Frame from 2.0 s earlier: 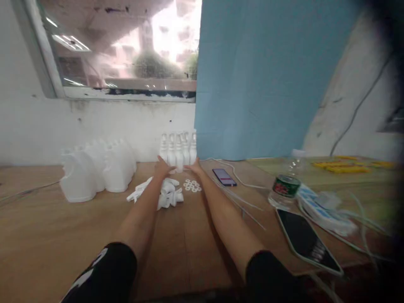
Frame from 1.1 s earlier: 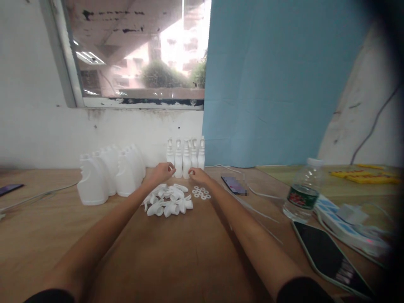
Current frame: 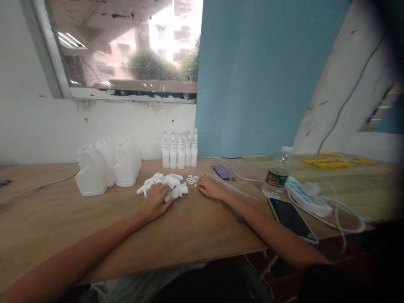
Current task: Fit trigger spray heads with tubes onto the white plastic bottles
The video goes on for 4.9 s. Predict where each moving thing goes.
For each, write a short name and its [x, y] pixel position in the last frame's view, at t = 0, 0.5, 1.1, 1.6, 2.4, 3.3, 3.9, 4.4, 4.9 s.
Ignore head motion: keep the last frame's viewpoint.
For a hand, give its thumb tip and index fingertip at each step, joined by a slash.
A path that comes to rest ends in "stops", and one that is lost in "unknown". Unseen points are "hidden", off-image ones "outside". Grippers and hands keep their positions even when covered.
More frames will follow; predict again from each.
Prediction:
white trigger spray head: [170, 194] [185, 207] stops
thin translucent dip tube: hidden hidden hidden hidden [212, 186] [215, 190] [201, 156] [179, 169] [177, 173]
small white gasket ring: [196, 185] [197, 188] [179, 201] hidden hidden hidden hidden hidden hidden
left hand: [173, 199]/[174, 192] [181, 209]/[182, 201] [181, 210]/[181, 204] [181, 213]/[183, 206] [180, 213]/[181, 206] [179, 214]/[183, 203] [180, 215]/[184, 204] [180, 214]/[182, 204] [181, 214]/[178, 208]
right hand: [198, 187]/[197, 189] [199, 189]/[196, 189] [186, 206]/[177, 205] [186, 209]/[182, 205] [186, 205]/[181, 204] [219, 194]/[223, 195] [195, 176]/[196, 176] [176, 174]/[185, 182] [174, 180]/[183, 188]

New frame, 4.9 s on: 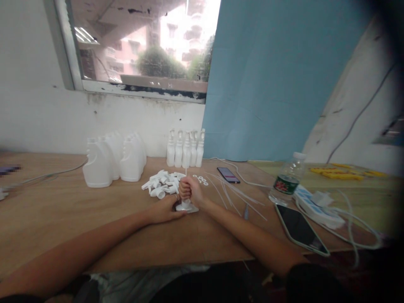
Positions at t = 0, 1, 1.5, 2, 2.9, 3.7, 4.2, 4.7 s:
white plastic bottle: [97, 167] [97, 167] [97, 167] [100, 165] [139, 176] [152, 187] [155, 191] [156, 193]
white trigger spray head: [187, 207] [187, 207] [187, 174] [215, 163] [217, 170] [193, 185] [195, 189] [196, 188]
thin translucent dip tube: [186, 171] [183, 173] [161, 181] [171, 175] [184, 168] hidden hidden hidden
left hand: [186, 213]/[183, 207] [186, 212]/[185, 206] [174, 182]/[173, 170] [107, 157]/[89, 152] [140, 182]/[143, 167] [162, 198]/[169, 185] [164, 205]/[172, 192] [165, 206]/[173, 192]
right hand: [182, 179]/[191, 187] [178, 177]/[180, 188] [192, 179]/[195, 175] [219, 165]/[217, 163] [220, 167]/[218, 165] [192, 186]/[195, 179] [188, 190]/[193, 184] [187, 197]/[194, 184]

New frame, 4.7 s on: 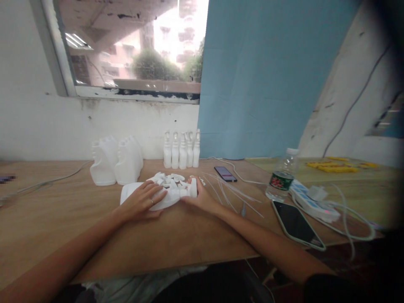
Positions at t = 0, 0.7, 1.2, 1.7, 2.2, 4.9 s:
white plastic bottle: [150, 195] [152, 193] [154, 196] [141, 201] [146, 199] [164, 156]
white trigger spray head: [191, 189] [194, 189] [195, 189] [185, 203] [191, 194] [163, 137]
left hand: [160, 208]/[168, 193] [164, 208]/[169, 192] [166, 208]/[172, 193] [169, 214]/[173, 198] [175, 209]/[180, 187] [163, 158]/[161, 158]
right hand: [182, 198]/[189, 184] [183, 192]/[189, 195] [185, 191]/[189, 195] [174, 215]/[175, 208] [183, 203]/[185, 197] [210, 188]/[204, 182]

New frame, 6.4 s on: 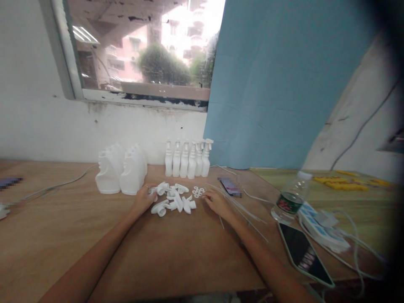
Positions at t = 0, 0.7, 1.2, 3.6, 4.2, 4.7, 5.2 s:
white trigger spray head: [153, 192] [174, 212] [178, 215] [180, 218] stops
thin translucent dip tube: hidden [212, 206] [212, 206] [212, 206] [212, 206] [215, 207] [185, 182]
small white gasket ring: [202, 196] [176, 208] hidden hidden hidden hidden hidden
left hand: [157, 191]/[158, 186] [175, 213]/[177, 209] [174, 216]/[177, 210] [175, 226]/[180, 218] [176, 226]/[180, 210] stops
right hand: [205, 196]/[201, 198] [185, 215]/[175, 211] [182, 221]/[180, 214] [215, 268]/[202, 241] [213, 207]/[206, 205] [225, 219]/[225, 223] [185, 201]/[187, 200]

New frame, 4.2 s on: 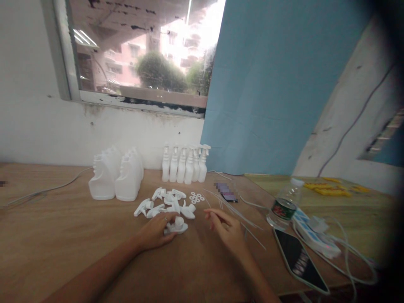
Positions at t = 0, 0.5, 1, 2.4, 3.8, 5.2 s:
white plastic bottle: [126, 181] [126, 181] [126, 181] [126, 181] [131, 173] [158, 195]
white trigger spray head: [178, 226] [178, 225] [179, 225] [178, 228] [220, 186] [207, 187]
thin translucent dip tube: [210, 206] [214, 214] [187, 188] [185, 194] hidden [196, 195]
left hand: [173, 234]/[178, 217] [174, 233]/[180, 218] [176, 234]/[181, 218] [177, 234]/[182, 218] [137, 187]/[120, 174] [153, 206]/[159, 187]
right hand: [212, 213]/[205, 211] [223, 225]/[223, 230] [184, 208]/[186, 207] [181, 217]/[185, 221] [221, 183]/[216, 185] [204, 190]/[203, 186]

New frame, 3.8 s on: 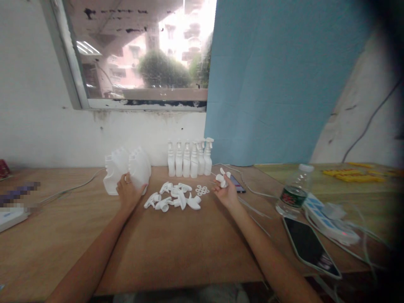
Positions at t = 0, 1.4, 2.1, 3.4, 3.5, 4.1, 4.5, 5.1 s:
white plastic bottle: [138, 170] [163, 189] [170, 193] stops
white trigger spray head: [223, 178] [210, 179] [205, 185] stops
left hand: [145, 183]/[129, 172] [160, 199]/[164, 181] [163, 204]/[169, 185] [165, 206]/[171, 186] [165, 206]/[171, 186] [164, 207]/[171, 186] [164, 207]/[171, 187] [166, 203]/[171, 185]
right hand: [224, 174]/[219, 177] [206, 181]/[206, 179] [200, 189]/[200, 181] [196, 195]/[201, 183] [197, 192]/[200, 183] [197, 193]/[198, 187] [196, 196]/[198, 190] [196, 191]/[199, 195]

